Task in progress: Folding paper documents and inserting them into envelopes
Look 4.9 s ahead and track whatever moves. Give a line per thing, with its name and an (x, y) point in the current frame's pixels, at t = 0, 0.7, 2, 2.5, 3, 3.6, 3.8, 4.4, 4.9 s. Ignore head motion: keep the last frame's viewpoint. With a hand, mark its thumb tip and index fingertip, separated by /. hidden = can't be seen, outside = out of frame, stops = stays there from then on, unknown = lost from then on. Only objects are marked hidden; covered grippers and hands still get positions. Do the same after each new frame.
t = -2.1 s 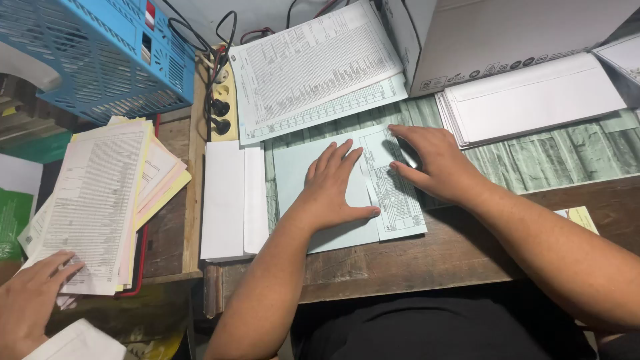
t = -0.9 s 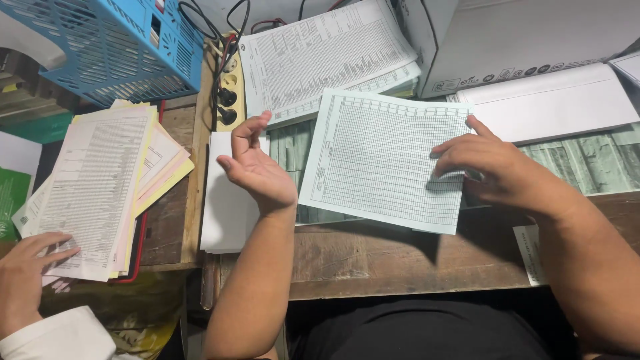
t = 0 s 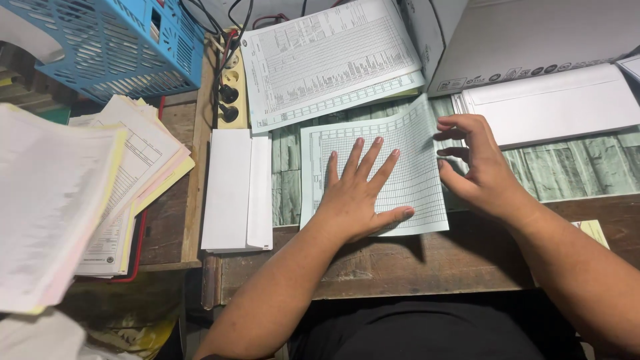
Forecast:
left hand: (412, 214)/(397, 154) (395, 199)/(387, 154) (363, 180)/(367, 151) (355, 173)/(361, 135) (380, 201)/(372, 144) (386, 208)/(378, 150) (385, 209)/(376, 150) (382, 212)/(369, 150) (381, 212)/(368, 150)
right hand: (440, 163)/(441, 119) (448, 162)/(436, 126) (411, 188)/(402, 165) (402, 193)/(392, 167) (405, 199)/(397, 164) (406, 206)/(398, 150) (407, 206)/(397, 139) stops

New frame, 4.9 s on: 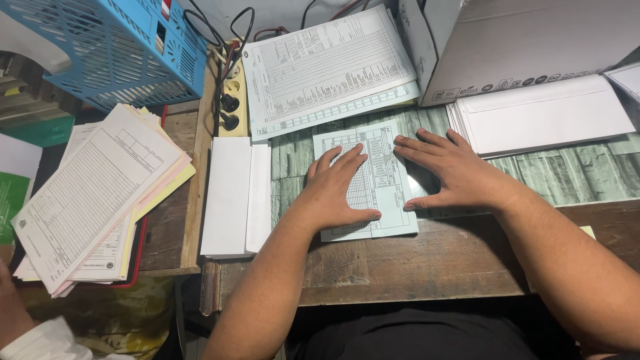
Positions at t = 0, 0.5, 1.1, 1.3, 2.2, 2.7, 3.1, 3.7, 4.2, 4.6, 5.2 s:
light green printed paper form: (367, 182) (366, 182) (366, 181) (366, 181) (364, 184) (367, 181) (367, 180) (371, 170) (366, 178) (360, 184) (383, 184)
left hand: (377, 218)/(364, 157) (378, 218)/(365, 156) (383, 235)/(364, 156) (382, 238)/(364, 156) (380, 243)/(364, 151) (381, 242)/(363, 154) (382, 240)/(365, 151) (385, 236)/(367, 134) (306, 131)/(316, 132) (338, 168)/(316, 154) (367, 178)/(372, 169)
right hand: (399, 215)/(395, 150) (402, 215)/(396, 152) (395, 210)/(396, 151) (391, 190)/(392, 142) (411, 252)/(403, 191) (383, 170)/(390, 127) (384, 171)/(388, 127) (394, 175)/(401, 117) (403, 184)/(402, 183) (394, 182)/(385, 165) (399, 193)/(392, 171)

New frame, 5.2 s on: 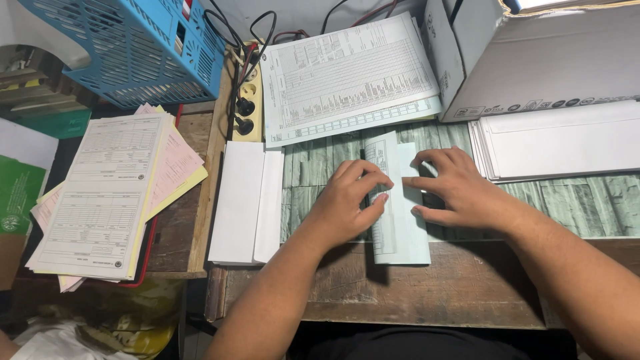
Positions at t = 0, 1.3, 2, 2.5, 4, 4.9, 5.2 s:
left hand: (382, 197)/(388, 187) (396, 215)/(404, 182) (403, 217)/(410, 181) (403, 219)/(396, 169) (403, 219)/(405, 176) stops
right hand: (413, 211)/(407, 187) (419, 232)/(410, 156) (418, 234)/(409, 160) (419, 235)/(411, 158) (419, 235)/(409, 157) (409, 235)/(401, 161) (408, 235)/(401, 161)

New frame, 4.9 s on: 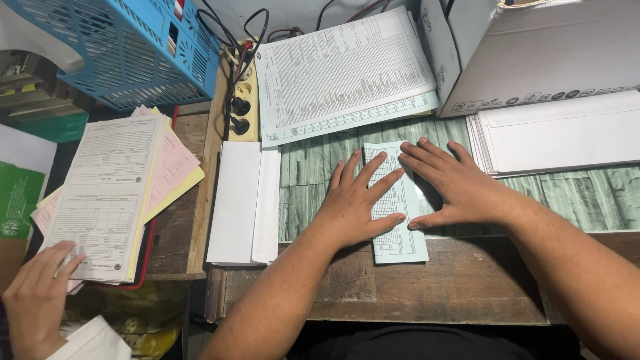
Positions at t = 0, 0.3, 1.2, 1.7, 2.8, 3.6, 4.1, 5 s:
light green printed paper form: (396, 202) (395, 202) (394, 205) (394, 214) (400, 211) (403, 215) (434, 265) (434, 265)
white envelope with patterned flap strip: (563, 131) (563, 131) (563, 131) (563, 131) (563, 131) (544, 138) (420, 179) (398, 169)
left hand: (402, 218)/(402, 172) (401, 216)/(399, 170) (402, 228)/(371, 154) (391, 266)/(373, 186) (428, 215)/(393, 156) (414, 206)/(414, 186) (429, 189)/(402, 221) (383, 180)/(392, 162)
right hand: (406, 233)/(398, 158) (406, 233)/(398, 158) (405, 235)/(399, 160) (405, 236)/(399, 161) (466, 170)/(463, 129) (528, 147)/(530, 135) (428, 179)/(429, 134) (431, 192)/(421, 148)

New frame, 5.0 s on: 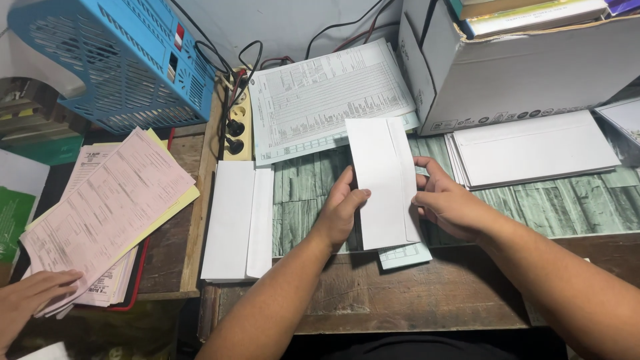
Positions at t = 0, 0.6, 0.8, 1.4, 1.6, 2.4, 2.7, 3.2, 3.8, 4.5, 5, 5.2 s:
left hand: (370, 193)/(378, 177) (374, 194)/(377, 177) (365, 194)/(367, 168) (369, 194)/(352, 163) (395, 208)/(338, 146) (398, 216)/(351, 148) (395, 213)/(349, 146) (372, 204)/(341, 144) (385, 204)/(340, 147) (400, 223)/(351, 151) (383, 215)/(350, 150) (382, 211)/(349, 149)
right hand: (415, 204)/(404, 164) (404, 201)/(401, 166) (415, 199)/(400, 156) (403, 192)/(398, 177) (401, 198)/(398, 183) (396, 208)/(390, 193) (398, 205)/(391, 189) (407, 192)/(404, 175) (414, 186)/(404, 174) (398, 216)/(386, 194) (392, 241)/(376, 221) (394, 237)/(380, 219)

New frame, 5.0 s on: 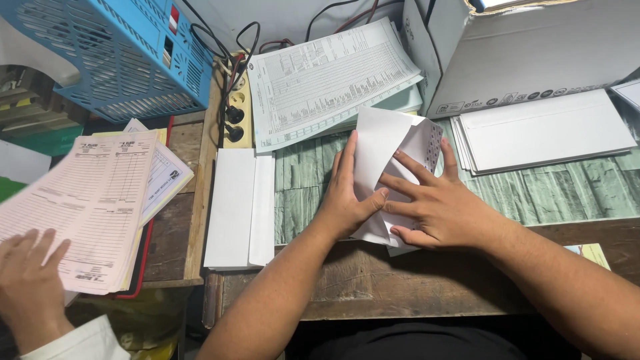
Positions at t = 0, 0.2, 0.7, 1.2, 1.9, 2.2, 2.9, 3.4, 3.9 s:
light green printed paper form: (400, 251) (400, 251) (400, 251) (400, 251) (400, 251) (400, 251) (400, 251) (406, 201) (412, 218)
white envelope with patterned flap strip: (390, 176) (389, 177) (389, 179) (392, 186) (395, 191) (397, 197) (367, 173) (350, 168) (354, 173)
left hand: (387, 201)/(352, 135) (385, 196)/(351, 134) (387, 195)/(351, 137) (392, 200)/(360, 140) (399, 206)/(364, 139) (402, 213)/(368, 138) (358, 174)/(333, 126) (359, 170)/(318, 126) (363, 171)/(326, 128)
right hand: (395, 227)/(380, 207) (398, 223)/(383, 206) (401, 227)/(381, 220) (401, 255)/(374, 233) (393, 262)/(406, 241) (394, 263)/(379, 240) (403, 198)/(397, 197) (412, 202)/(400, 196) (420, 232)/(391, 203)

